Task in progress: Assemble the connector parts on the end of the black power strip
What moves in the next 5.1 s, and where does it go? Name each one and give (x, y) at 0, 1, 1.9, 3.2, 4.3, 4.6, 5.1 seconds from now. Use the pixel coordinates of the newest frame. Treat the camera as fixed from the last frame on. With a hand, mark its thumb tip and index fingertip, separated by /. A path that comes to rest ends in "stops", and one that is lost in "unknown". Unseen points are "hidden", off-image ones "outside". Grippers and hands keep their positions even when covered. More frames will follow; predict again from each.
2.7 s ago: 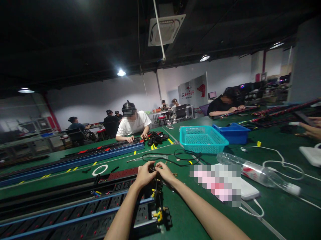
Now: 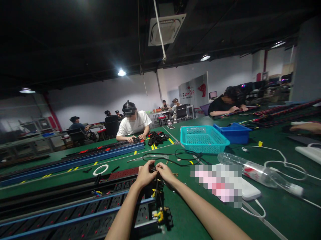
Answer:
left hand: (156, 172)/(156, 162) (157, 172)/(157, 162) (157, 171)/(157, 162) (156, 172)/(154, 161) (156, 171)/(155, 170) stops

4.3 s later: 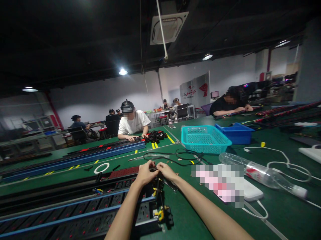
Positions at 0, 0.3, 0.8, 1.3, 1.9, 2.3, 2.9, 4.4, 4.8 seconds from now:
right hand: (156, 166)/(156, 170) (156, 165)/(156, 169) (157, 163)/(157, 171) (159, 158)/(158, 170) (162, 159)/(161, 167) (163, 158)/(160, 163) (158, 168)/(158, 163) (157, 165)/(156, 172) (158, 167)/(156, 169)

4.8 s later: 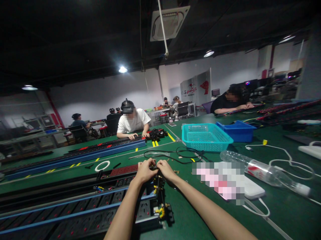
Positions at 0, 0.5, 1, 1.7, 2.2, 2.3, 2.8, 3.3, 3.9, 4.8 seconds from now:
right hand: (158, 165)/(156, 167) (158, 162)/(157, 165) (159, 164)/(156, 166) (158, 164)/(156, 166) (157, 163)/(156, 167) (157, 164)/(155, 168) (157, 163)/(156, 170) (159, 157)/(157, 168) (157, 164)/(157, 168) (158, 167)/(158, 167)

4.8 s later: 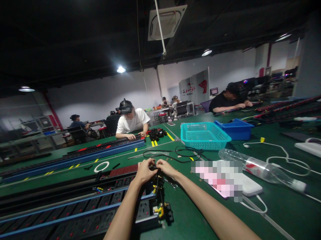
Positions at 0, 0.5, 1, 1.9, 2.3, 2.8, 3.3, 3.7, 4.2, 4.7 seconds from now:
small metal socket wrench: (171, 183) (171, 183) (169, 174) (166, 159) (166, 156) (160, 158) (161, 158) (161, 159) (154, 156) (154, 156)
right hand: (157, 167)/(157, 166) (158, 161)/(157, 164) (172, 187)/(168, 182) (164, 162)/(162, 159) (160, 155)/(162, 159) (157, 160)/(156, 163) unknown

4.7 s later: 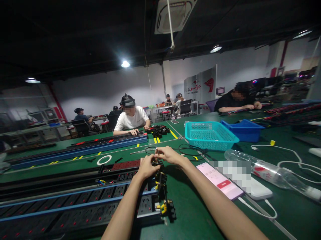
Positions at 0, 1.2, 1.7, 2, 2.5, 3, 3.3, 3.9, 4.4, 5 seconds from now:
small metal socket wrench: (157, 153) (165, 153) (161, 155) (160, 155) (160, 154) (162, 150) (160, 148) (156, 153) (156, 155) (156, 152)
right hand: (155, 156)/(156, 157) (163, 149)/(164, 154) (160, 163)/(161, 160) unknown

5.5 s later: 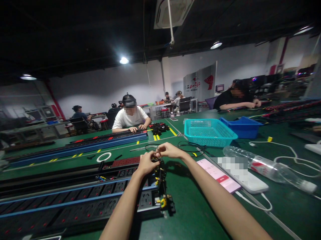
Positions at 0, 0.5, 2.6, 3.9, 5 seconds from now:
small metal socket wrench: (157, 152) (162, 152) (173, 152) (166, 148) (166, 148)
right hand: (157, 157)/(157, 156) (159, 149)/(162, 155) (176, 165)/(176, 159) (162, 159)/(168, 152) (161, 159)/(167, 151)

